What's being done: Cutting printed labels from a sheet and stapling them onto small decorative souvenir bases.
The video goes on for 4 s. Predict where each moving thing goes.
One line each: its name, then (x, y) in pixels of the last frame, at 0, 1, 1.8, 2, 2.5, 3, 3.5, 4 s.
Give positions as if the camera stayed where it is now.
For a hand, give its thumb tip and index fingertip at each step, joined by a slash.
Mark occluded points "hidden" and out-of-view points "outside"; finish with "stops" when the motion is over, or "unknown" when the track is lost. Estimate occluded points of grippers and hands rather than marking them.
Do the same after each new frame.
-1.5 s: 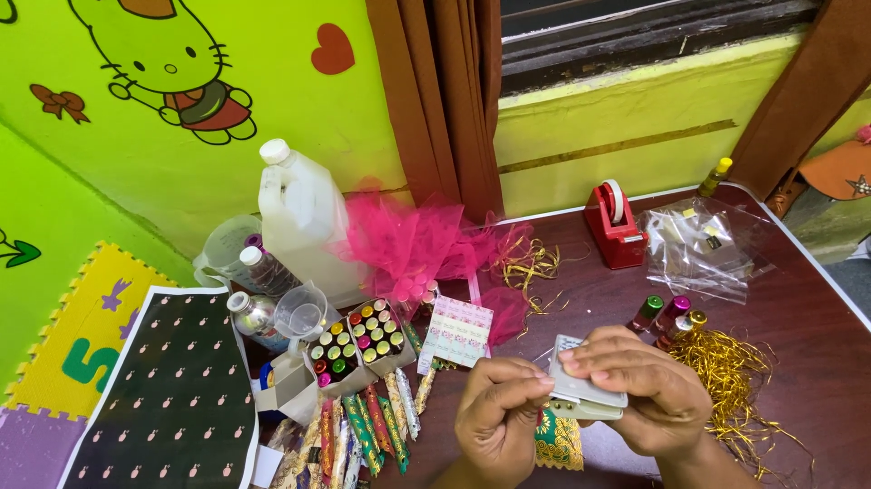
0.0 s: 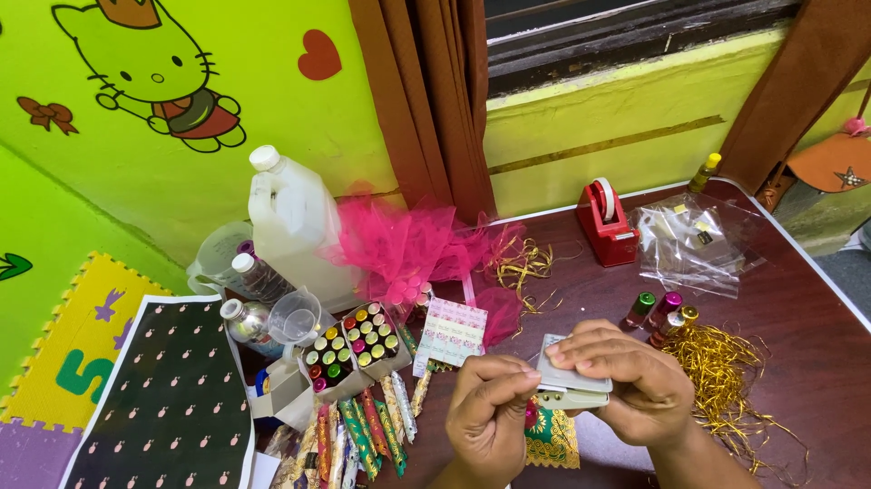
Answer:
grey hole punch: (572, 375) (570, 389) (564, 379) (563, 376) (561, 368) (563, 381) (582, 329) (591, 356)
small printed label: (548, 388) (533, 388) (526, 381) (524, 380) (522, 372) (525, 377) (511, 358) (492, 370)
left hand: (531, 384)/(536, 377) (564, 402)/(556, 366) (564, 389)/(552, 357) (565, 391)/(548, 355) (556, 380)/(545, 345) (515, 376)/(520, 375) (494, 364)/(492, 359) (485, 382)/(474, 370)
right hand: (561, 409)/(578, 371) (565, 404)/(580, 365) (572, 393)/(574, 359) (569, 390)/(571, 357) (563, 389)/(569, 353) (558, 421)/(570, 353) (569, 360)/(570, 319) (578, 365)/(576, 339)

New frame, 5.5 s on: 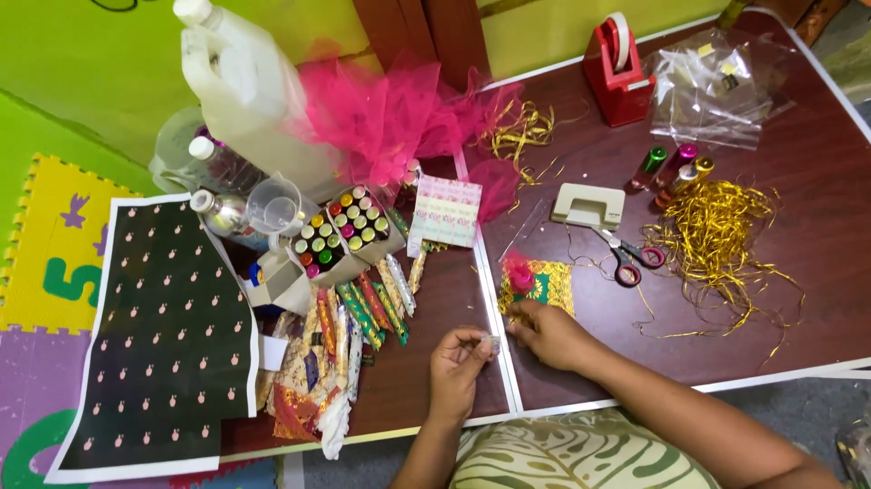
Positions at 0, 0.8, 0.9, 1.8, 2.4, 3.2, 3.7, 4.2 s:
small printed label: (490, 345) (505, 358) (504, 359) (511, 360) stops
gold twist tie: (509, 321) (520, 341) (520, 340) (523, 346) stops
left hand: (488, 343)/(484, 338) (502, 357)/(499, 352) (501, 357)/(496, 351) (508, 357)/(505, 350) (516, 362)/(515, 345) stops
right hand: (509, 328)/(505, 314) (533, 320)/(536, 335) (536, 319)/(537, 333) (535, 322)/(535, 337) (539, 321)/(539, 332) stops

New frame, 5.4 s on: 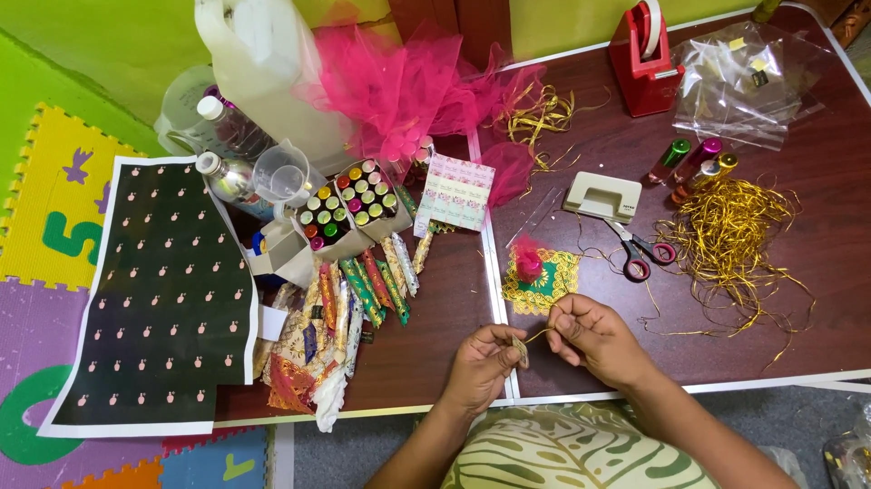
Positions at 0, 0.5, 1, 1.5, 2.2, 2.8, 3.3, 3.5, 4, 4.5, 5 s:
small printed label: (520, 352) (520, 351) (527, 353) (519, 351) (519, 276) (509, 272) (526, 288) (525, 287) stops
gold twist tie: (536, 334) (523, 339) (525, 343) (531, 346) (561, 312) (568, 321) (542, 323) (550, 326) (544, 312) (539, 299) (533, 286)
left hand: (520, 352)/(521, 335) (521, 353)/(514, 319) (520, 351)/(522, 341) (520, 345)/(523, 344) (514, 280)/(513, 264) (513, 267)/(497, 244) (535, 283)/(528, 286) (530, 283)/(526, 290) stops
right hand: (556, 319)/(551, 327) (530, 336)/(525, 341) (533, 341)/(524, 347) (533, 365)/(530, 329) (585, 338)/(580, 330) (590, 338)/(583, 332) (569, 361)/(562, 354) (564, 352)/(558, 302) (527, 276)/(523, 258) (539, 278)/(528, 249) (544, 292)/(535, 286)

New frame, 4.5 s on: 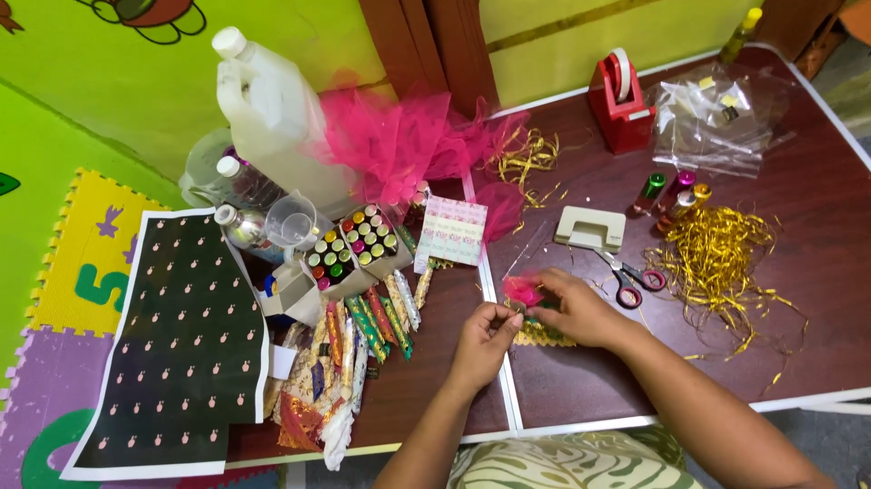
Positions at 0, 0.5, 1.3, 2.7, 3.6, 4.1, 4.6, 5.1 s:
gold twist tie: (533, 330) (527, 317) (525, 311) (523, 317) (508, 307) (519, 312) (533, 319) (526, 318)
right hand: (532, 310)/(520, 282) (537, 323)/(528, 317) (534, 317)/(528, 308) (546, 311)/(542, 304) (528, 314)/(532, 295) (535, 317)/(543, 290) (535, 323)/(526, 309) (533, 321)/(519, 305)

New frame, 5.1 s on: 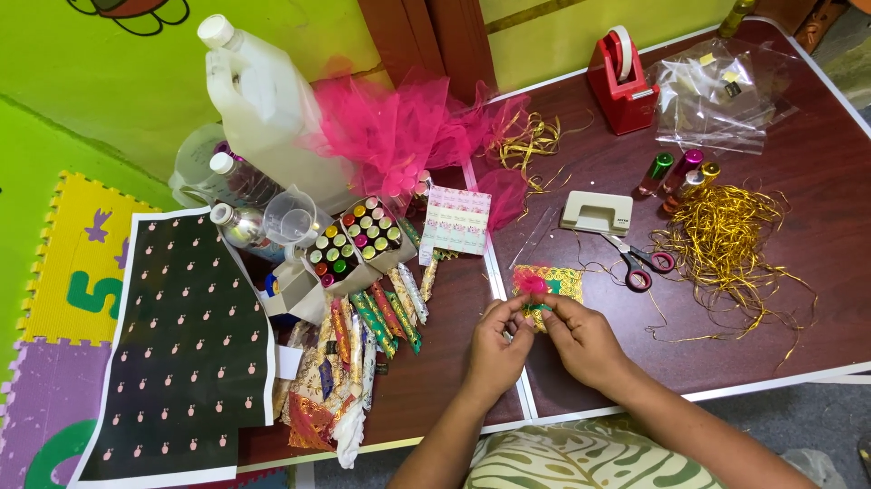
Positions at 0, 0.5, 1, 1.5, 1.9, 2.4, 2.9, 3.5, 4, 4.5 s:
right hand: (545, 310)/(530, 294) (547, 314)/(532, 295) (552, 320)/(533, 296) (546, 317)/(526, 292) (548, 318)/(532, 294) (551, 317)/(535, 299) (548, 317)/(538, 303) (553, 321)/(549, 316) (551, 318)/(543, 311) (548, 314)/(549, 292)

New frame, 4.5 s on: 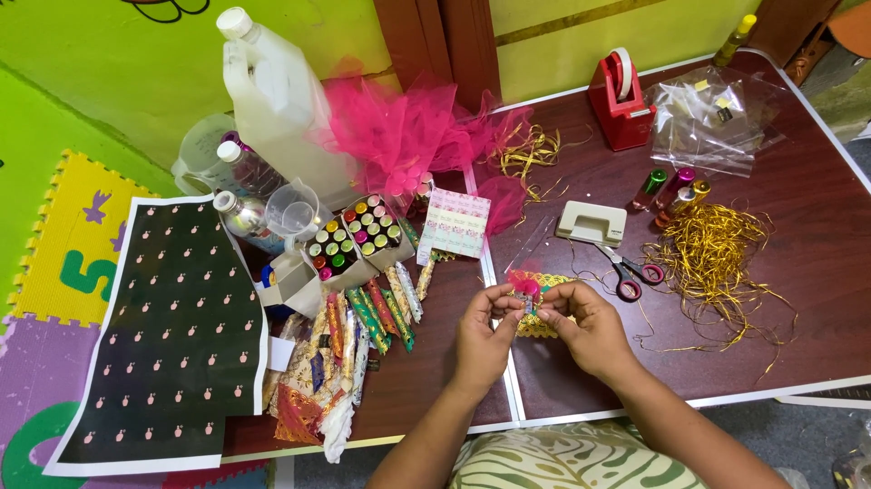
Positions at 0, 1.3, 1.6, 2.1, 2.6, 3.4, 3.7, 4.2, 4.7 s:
gold twist tie: (535, 307) (533, 306) (534, 307) (539, 315) (533, 329) (530, 325) (529, 321) (534, 322) (538, 326)
left hand: (522, 313)/(512, 285) (518, 308)/(518, 298) (519, 312)/(519, 302) (522, 320)/(515, 301) (483, 327)/(477, 315) (515, 327)/(516, 324) (529, 332)/(528, 320) (534, 328)/(541, 323) (537, 334)/(540, 335)
right hand: (541, 316)/(543, 295) (538, 311)/(536, 300) (540, 314)/(538, 302) (545, 322)/(547, 298) (559, 332)/(567, 306) (547, 331)/(546, 311) (537, 323)/(534, 317) (541, 326)/(536, 320) (546, 322)/(544, 322)

